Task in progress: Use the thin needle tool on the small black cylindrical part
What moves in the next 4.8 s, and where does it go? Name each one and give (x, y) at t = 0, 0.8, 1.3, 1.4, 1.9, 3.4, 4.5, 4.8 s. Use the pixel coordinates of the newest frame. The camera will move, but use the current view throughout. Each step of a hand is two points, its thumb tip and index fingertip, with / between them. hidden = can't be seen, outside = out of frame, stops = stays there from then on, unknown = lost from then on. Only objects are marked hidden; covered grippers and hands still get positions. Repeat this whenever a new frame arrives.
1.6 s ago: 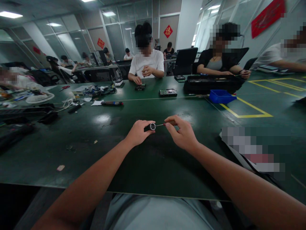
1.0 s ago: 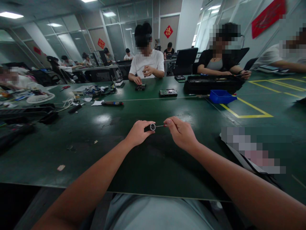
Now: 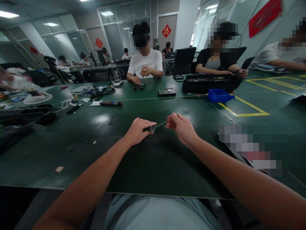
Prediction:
small black cylindrical part: (149, 129) (149, 127) (149, 127) (148, 126) (148, 127) (145, 123) (134, 115) (104, 112)
left hand: (152, 132)/(156, 123) (153, 131)/(154, 123) (153, 131)/(154, 123) (153, 131)/(154, 122) (152, 130)/(154, 122) (150, 124)/(149, 121) (140, 113)/(140, 113) (104, 103)/(106, 104)
right hand: (170, 112)/(168, 119) (164, 119)/(166, 124) (167, 119)/(165, 120) (167, 118)/(166, 118) (172, 113)/(170, 117) (168, 118)/(166, 119) stops

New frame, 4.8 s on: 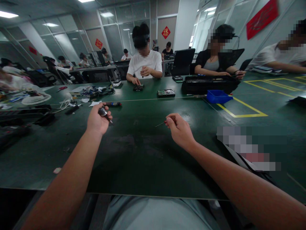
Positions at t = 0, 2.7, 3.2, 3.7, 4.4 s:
small black cylindrical part: (103, 113) hidden hidden hidden (114, 116)

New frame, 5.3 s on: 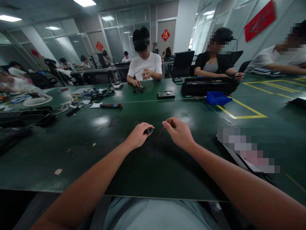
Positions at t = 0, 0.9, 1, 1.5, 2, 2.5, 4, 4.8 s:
thin needle tool with red handle: (162, 130) (160, 125) (160, 125) (160, 126) (160, 124) (162, 127) (162, 125) (162, 123)
right hand: (164, 122)/(165, 126) (164, 121)/(168, 127) (163, 122)/(171, 130) (165, 125)/(163, 124) (166, 121)/(164, 121) (170, 115)/(168, 121) (167, 120)/(164, 122) (171, 115)/(168, 120)

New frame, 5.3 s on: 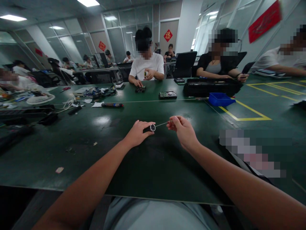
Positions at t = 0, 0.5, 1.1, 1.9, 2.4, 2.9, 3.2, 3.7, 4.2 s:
right hand: (172, 116)/(170, 119) (168, 121)/(167, 124) (170, 121)/(166, 124) (173, 117)/(171, 120) (171, 118)/(169, 120) (166, 123)/(166, 125) (166, 122)/(165, 126) (169, 121)/(166, 124) (173, 116)/(169, 121)

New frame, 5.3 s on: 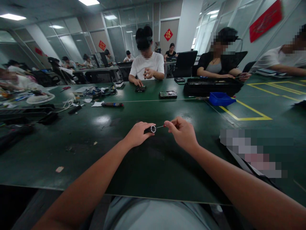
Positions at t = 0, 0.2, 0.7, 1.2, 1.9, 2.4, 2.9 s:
small round metal insert: hidden hidden hidden (154, 130) (154, 130) (157, 135) hidden
left hand: (153, 134)/(156, 125) (153, 134)/(156, 126) (153, 134)/(155, 126) (153, 133)/(158, 126) (153, 135)/(156, 127) (150, 128)/(151, 121) (155, 133)/(155, 132)
right hand: (166, 122)/(168, 126) (167, 123)/(165, 124) (168, 122)/(164, 122) (172, 115)/(170, 121) (170, 119)/(168, 122) stops

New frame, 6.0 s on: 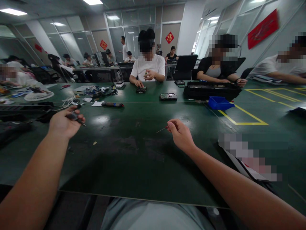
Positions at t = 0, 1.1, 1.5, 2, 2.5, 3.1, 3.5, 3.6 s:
small black cylindrical part: (74, 117) (150, 126) (152, 126) (152, 128) (152, 128) (152, 129) (153, 127) (152, 127)
thin needle tool with red handle: (164, 129) (165, 129) (166, 125) (167, 124) (165, 126) (166, 127) (166, 123) (166, 123)
left hand: (76, 112)/(76, 109) (152, 130)/(153, 120) (154, 131)/(157, 123) (156, 132)/(158, 124) (155, 132)/(158, 123) (156, 133)/(159, 125) (155, 130)/(159, 122) (155, 129)/(159, 122)
right hand: (169, 122)/(167, 125) (169, 122)/(167, 125) (175, 120)/(172, 120) (174, 120)/(171, 120) (170, 124)/(167, 125) (172, 122)/(168, 123) (176, 116)/(172, 119) (177, 115)/(173, 120)

